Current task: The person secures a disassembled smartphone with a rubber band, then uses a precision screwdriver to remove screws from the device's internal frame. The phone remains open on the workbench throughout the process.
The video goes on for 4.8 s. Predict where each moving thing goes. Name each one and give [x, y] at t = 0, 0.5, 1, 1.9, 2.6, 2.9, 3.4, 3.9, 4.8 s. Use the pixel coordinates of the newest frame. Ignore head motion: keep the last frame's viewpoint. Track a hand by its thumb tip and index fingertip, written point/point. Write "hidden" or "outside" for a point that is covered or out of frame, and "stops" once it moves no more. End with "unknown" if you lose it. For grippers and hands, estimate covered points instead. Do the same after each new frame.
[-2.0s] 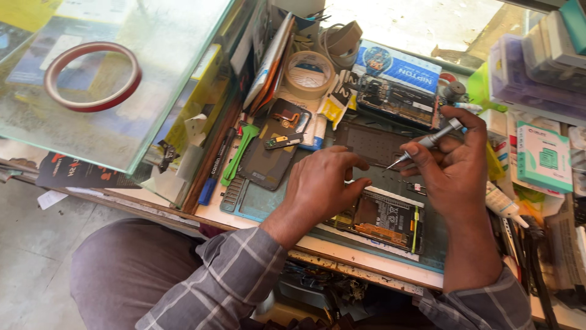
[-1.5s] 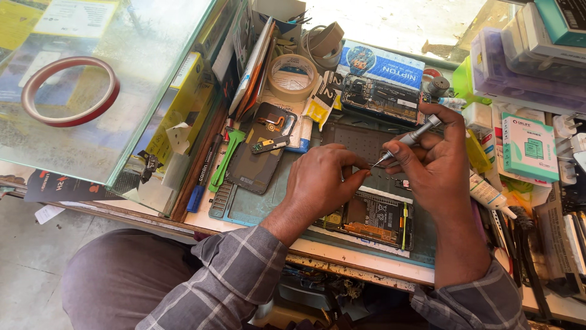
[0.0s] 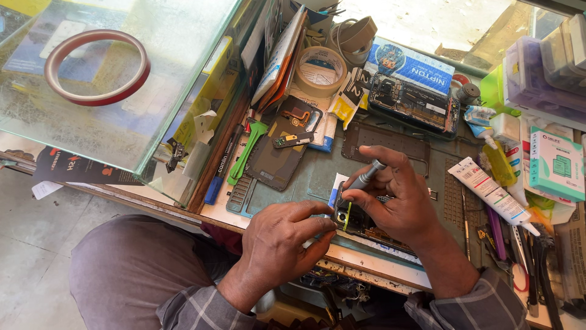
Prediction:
silver precision screwdriver: [363, 179] [354, 189] [357, 194] [359, 196] [404, 170] [537, 182] [482, 278] [461, 280] [497, 236]
left hand: [331, 236]/[329, 227] [331, 236]/[331, 227] [337, 236]/[336, 225] [335, 236]/[338, 225] [339, 235]/[341, 227] [341, 231]/[341, 224] [405, 286]/[403, 279] [404, 284]/[405, 276] [403, 285]/[405, 248]
right hand: [350, 197]/[365, 150] [347, 208]/[356, 160] [338, 214]/[349, 171] [347, 214]/[353, 174] [392, 184]/[409, 140] [533, 185]/outside [476, 284]/[527, 255] [455, 289]/[500, 257] [481, 235]/[542, 214]

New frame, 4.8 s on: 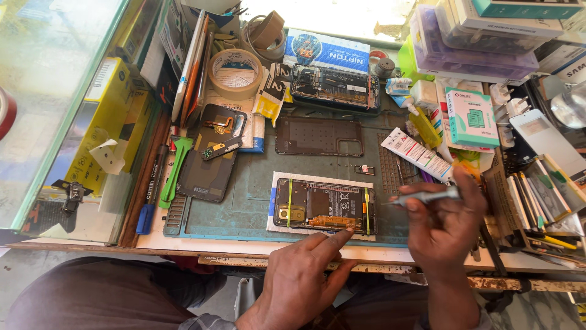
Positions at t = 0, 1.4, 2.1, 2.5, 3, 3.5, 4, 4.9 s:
silver precision screwdriver: [423, 197] [402, 192] [406, 192] [404, 192] [402, 192] [405, 189] [404, 157] [423, 188]
right hand: [411, 199]/[454, 168] [385, 196]/[406, 162] [390, 195]/[410, 160] [394, 198]/[411, 158] [389, 201]/[410, 160] [393, 198]/[414, 158] [390, 164]/[420, 127] [417, 187]/[451, 152]

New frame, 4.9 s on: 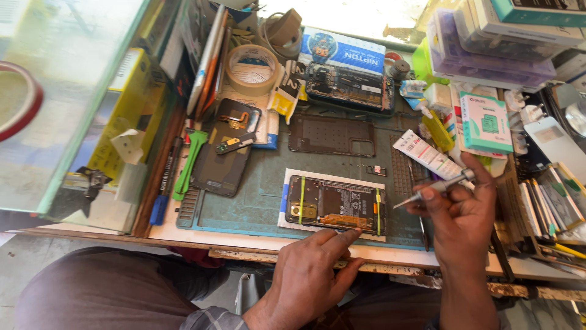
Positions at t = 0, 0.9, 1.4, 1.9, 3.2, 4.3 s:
silver precision screwdriver: [433, 190] [421, 196] [422, 197] [432, 200] [408, 206] [409, 209]
left hand: [359, 263]/[355, 230] [358, 262]/[354, 230] [371, 266]/[368, 226] [385, 266]/[380, 217] [379, 268]/[380, 229] [378, 269]/[380, 230]
right hand: [427, 189]/[462, 155] [412, 198]/[441, 165] [411, 200]/[445, 165] [420, 202]/[462, 168] [398, 217]/[422, 179] [402, 219]/[425, 183]

